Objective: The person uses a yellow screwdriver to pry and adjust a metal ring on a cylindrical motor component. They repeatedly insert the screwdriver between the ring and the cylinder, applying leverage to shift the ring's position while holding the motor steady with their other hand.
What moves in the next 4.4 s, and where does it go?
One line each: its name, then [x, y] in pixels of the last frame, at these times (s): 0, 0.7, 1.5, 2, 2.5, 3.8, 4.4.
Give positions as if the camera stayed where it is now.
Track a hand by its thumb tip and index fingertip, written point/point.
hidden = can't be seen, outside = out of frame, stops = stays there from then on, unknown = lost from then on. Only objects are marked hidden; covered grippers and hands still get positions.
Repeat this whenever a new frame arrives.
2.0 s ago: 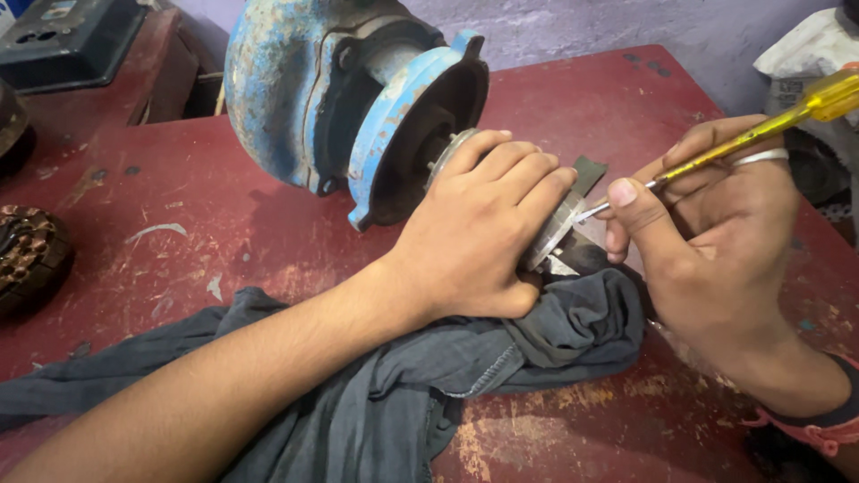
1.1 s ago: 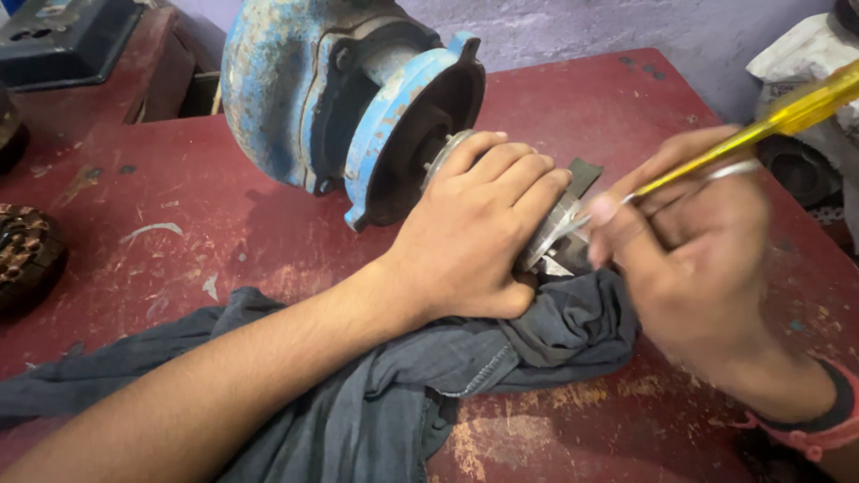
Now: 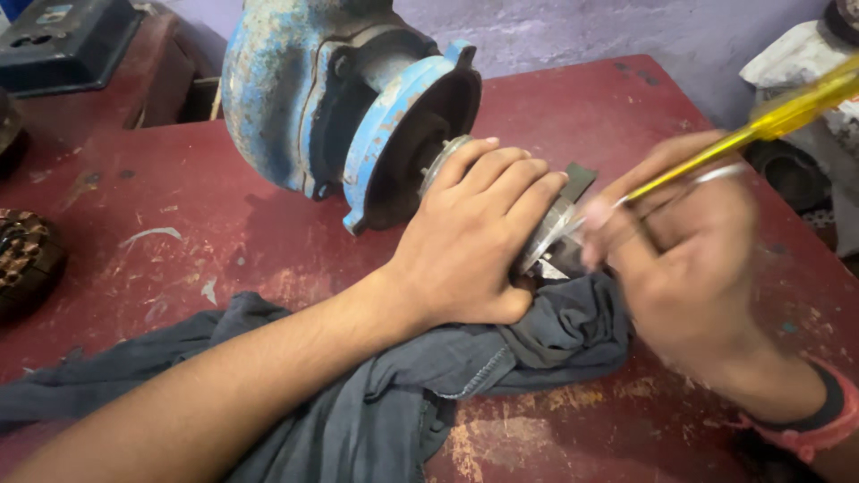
yellow screwdriver: [735, 141] [821, 127] [671, 91] [733, 122] [767, 99] [769, 100] [776, 104]
cylindrical metal rotor with shaft: [529, 231] [525, 231] [537, 237] [545, 239] [548, 236] [545, 233] [545, 225]
left hand: [522, 277]/[556, 176] [515, 271]/[559, 180] [527, 276]/[568, 194] [526, 275]/[574, 201] [528, 275]/[578, 202] [531, 273]/[578, 185] [530, 287]/[562, 193]
right hand: [594, 209]/[635, 183] [719, 102]/[739, 99] [687, 75]/[693, 74] [648, 101]/[641, 96] [690, 126]/[660, 154] [626, 182]/[619, 188] [621, 191]/[619, 198]

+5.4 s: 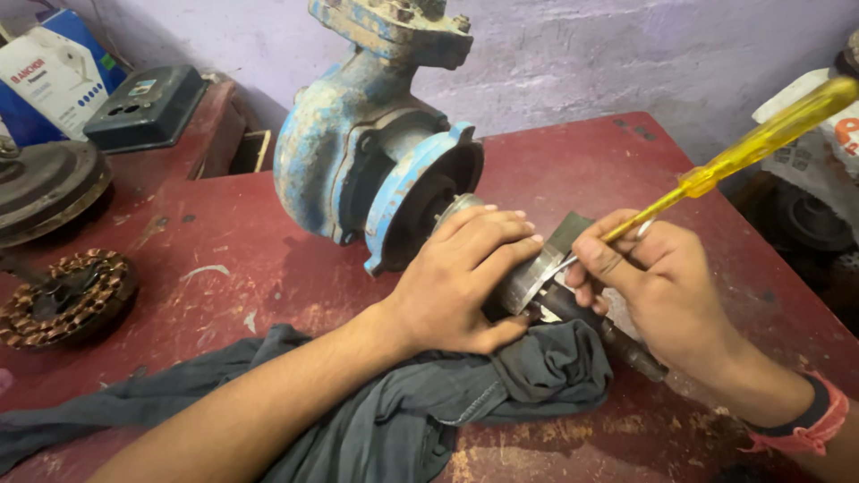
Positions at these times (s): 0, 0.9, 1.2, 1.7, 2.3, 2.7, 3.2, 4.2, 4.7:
yellow screwdriver: [690, 185] [692, 185] [692, 189] [690, 194] [693, 195] [685, 202] [690, 191] [692, 198] [693, 205]

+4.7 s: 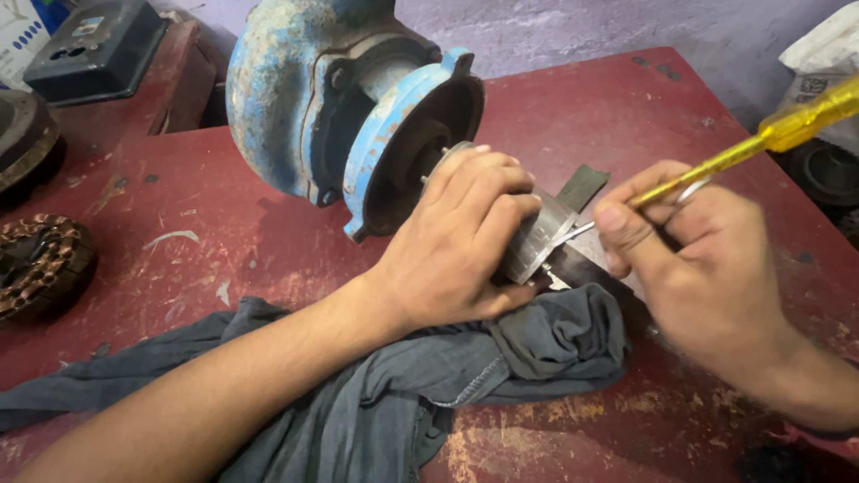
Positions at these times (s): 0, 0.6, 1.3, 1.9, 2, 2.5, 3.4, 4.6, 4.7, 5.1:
yellow screwdriver: [752, 145] [762, 130] [749, 129] [732, 147] [750, 131] [744, 145] [746, 122] [740, 137] [744, 138] [751, 122]
left hand: [529, 290]/[534, 201] [529, 291]/[537, 204] [531, 292]/[543, 201] [533, 287]/[547, 189] [534, 289]/[547, 190] [528, 295]/[540, 191] [528, 282]/[541, 197] [528, 285]/[539, 195] [530, 282]/[540, 194] [530, 290]/[546, 188]

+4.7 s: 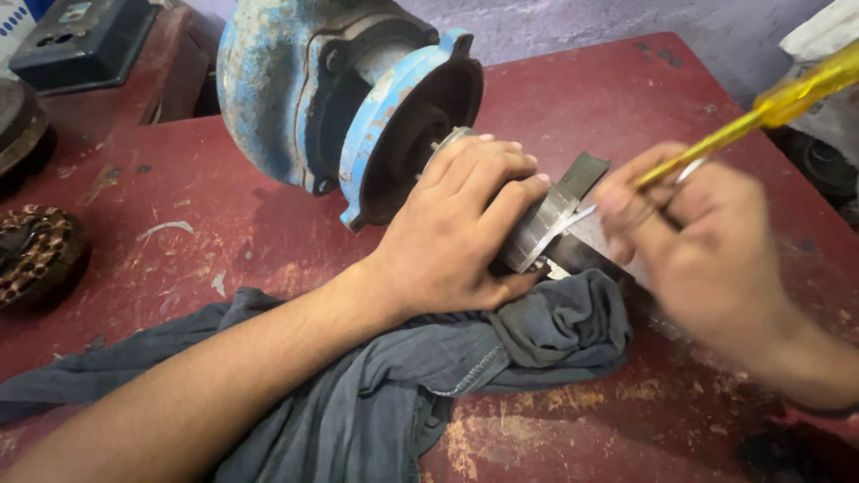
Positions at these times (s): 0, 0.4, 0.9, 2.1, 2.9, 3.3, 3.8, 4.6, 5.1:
yellow screwdriver: [749, 122] [756, 106] [753, 105] [746, 121] [766, 125] [760, 109] [742, 123] [753, 123] [727, 132]
left hand: [530, 271]/[541, 181] [530, 280]/[547, 175] [534, 278]/[556, 162] stops

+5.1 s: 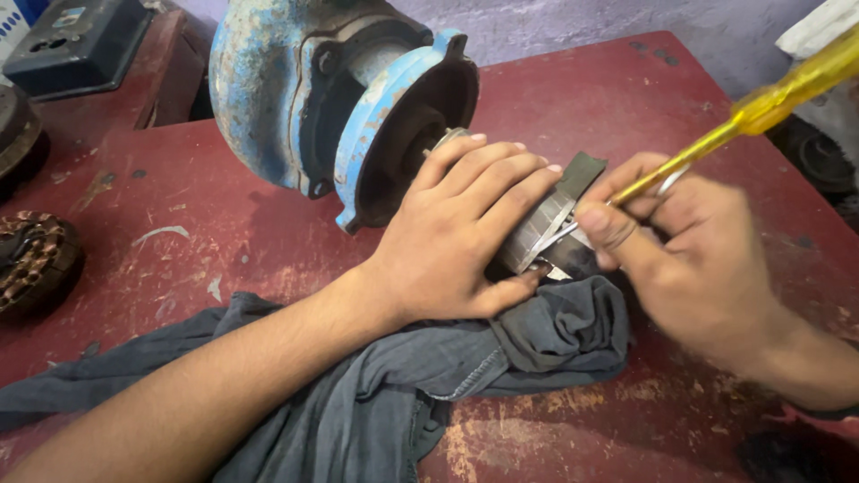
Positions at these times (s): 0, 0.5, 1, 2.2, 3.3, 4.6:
yellow screwdriver: [727, 131] [761, 107] [752, 105] [731, 126] [773, 129] [764, 102]
left hand: [534, 276]/[554, 169] [535, 277]/[556, 171] [547, 274]/[555, 172] [543, 275]/[555, 174] [532, 277]/[534, 181] [539, 277]/[554, 173]
right hand: [596, 193]/[594, 204] [611, 180]/[612, 193] [605, 185]/[606, 199] [598, 190]/[598, 204] [609, 191]/[611, 202] [604, 194]/[600, 209]

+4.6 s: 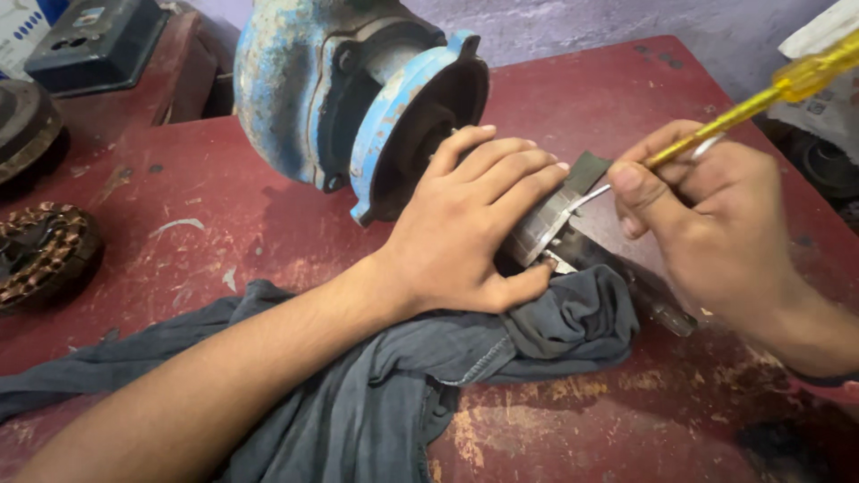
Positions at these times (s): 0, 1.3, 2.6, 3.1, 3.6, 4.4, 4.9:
yellow screwdriver: [762, 101] [623, 119] [603, 142] stops
cylindrical metal rotor with shaft: [532, 221] [553, 198] [530, 219] [539, 219] [540, 223] [536, 219] [535, 216]
dark grey cloth: [387, 369] [387, 369] [409, 357] [414, 355] [408, 357] stops
left hand: [545, 269]/[561, 169] [625, 355]/[610, 290] [541, 247]/[575, 173] [554, 277]/[581, 169] [516, 276]/[573, 176] [531, 272]/[575, 171] [517, 275]/[572, 186]
right hand: [609, 189]/[605, 204] [645, 150]/[669, 179] [572, 248]/[579, 224] [573, 247]/[574, 228] [567, 265]/[566, 244] [568, 242]/[576, 227] [574, 235]/[583, 223]

